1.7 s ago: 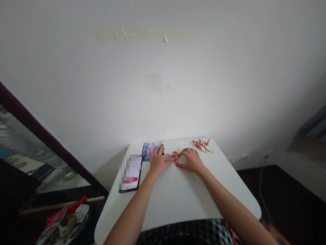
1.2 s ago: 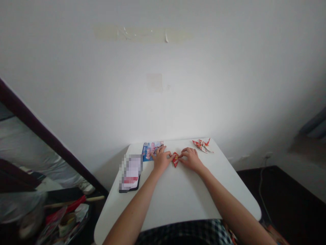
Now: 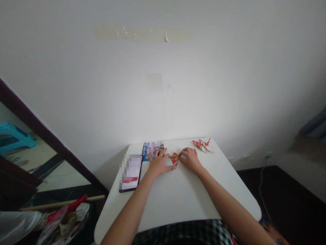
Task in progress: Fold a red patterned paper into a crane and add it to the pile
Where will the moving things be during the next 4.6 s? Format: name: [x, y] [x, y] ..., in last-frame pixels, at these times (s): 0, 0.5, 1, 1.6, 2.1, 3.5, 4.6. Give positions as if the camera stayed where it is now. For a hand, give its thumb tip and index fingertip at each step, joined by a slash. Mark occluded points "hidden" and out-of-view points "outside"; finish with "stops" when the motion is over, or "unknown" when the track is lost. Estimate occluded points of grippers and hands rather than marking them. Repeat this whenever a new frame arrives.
left hand: [176, 168]/[172, 158] [173, 162]/[172, 159] [172, 159]/[171, 159] [176, 167]/[171, 159] [172, 163]/[172, 159] [170, 158]/[170, 160] [173, 160]/[173, 158]
right hand: [179, 158]/[179, 157] [178, 157]/[178, 155] [178, 157]/[178, 156] [178, 162]/[177, 158] [177, 169]/[177, 159] [180, 157]/[180, 157] [178, 158]/[178, 156]

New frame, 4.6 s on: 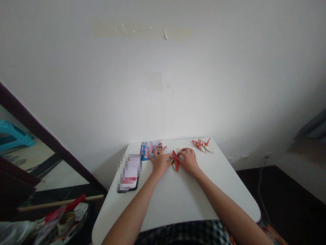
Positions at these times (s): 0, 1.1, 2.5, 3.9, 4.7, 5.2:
right hand: [177, 158]/[177, 156] [179, 158]/[176, 155] [179, 158]/[177, 156] [178, 165]/[178, 155] stops

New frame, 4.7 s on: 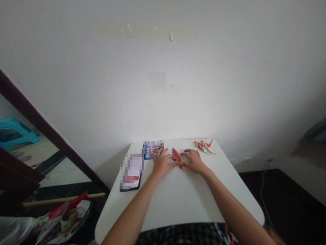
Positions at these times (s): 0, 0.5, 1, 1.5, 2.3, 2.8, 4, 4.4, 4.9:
red patterned origami paper: [177, 158] [176, 161] [175, 160] [181, 152] [176, 159] stops
left hand: [176, 163]/[174, 160] [171, 158]/[173, 153] [168, 156]/[169, 156] [169, 154]/[170, 149] [174, 160]/[174, 156] [173, 162]/[175, 159] [173, 163]/[174, 160] [173, 163]/[174, 160] [173, 165]/[172, 160]
right hand: [180, 163]/[180, 154] [181, 165]/[178, 157] [181, 161]/[181, 160] [186, 155]/[187, 156] [181, 162]/[178, 157] [180, 163]/[178, 158] [180, 163]/[178, 158] [182, 159]/[182, 160] [184, 165]/[181, 164]

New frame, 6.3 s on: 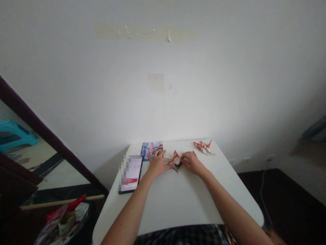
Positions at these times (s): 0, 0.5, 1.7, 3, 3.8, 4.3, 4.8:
left hand: [174, 166]/[172, 161] [172, 162]/[173, 161] [172, 159]/[172, 159] stops

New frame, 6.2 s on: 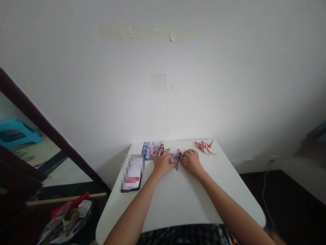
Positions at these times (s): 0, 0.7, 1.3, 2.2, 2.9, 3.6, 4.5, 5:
red patterned origami paper: [177, 159] [176, 159] [176, 159] [176, 159] [176, 163] [177, 166] stops
left hand: [175, 163]/[174, 157] [178, 166]/[174, 156] [178, 167]/[174, 156] [178, 166]/[174, 157] [174, 156]/[175, 154] [175, 155]/[174, 156] [175, 158]/[174, 158] [175, 158]/[175, 158]

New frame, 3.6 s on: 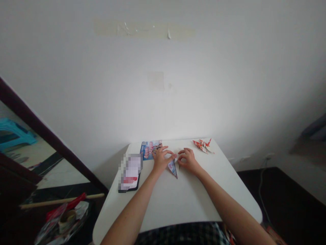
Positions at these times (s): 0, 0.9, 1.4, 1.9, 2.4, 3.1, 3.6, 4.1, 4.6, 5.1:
right hand: [178, 162]/[178, 162] [177, 159]/[176, 158] [177, 159]/[177, 160] [177, 159]/[177, 160] [177, 159]/[177, 159] [176, 157]/[176, 159] [177, 160]/[176, 160] [182, 156]/[181, 156] stops

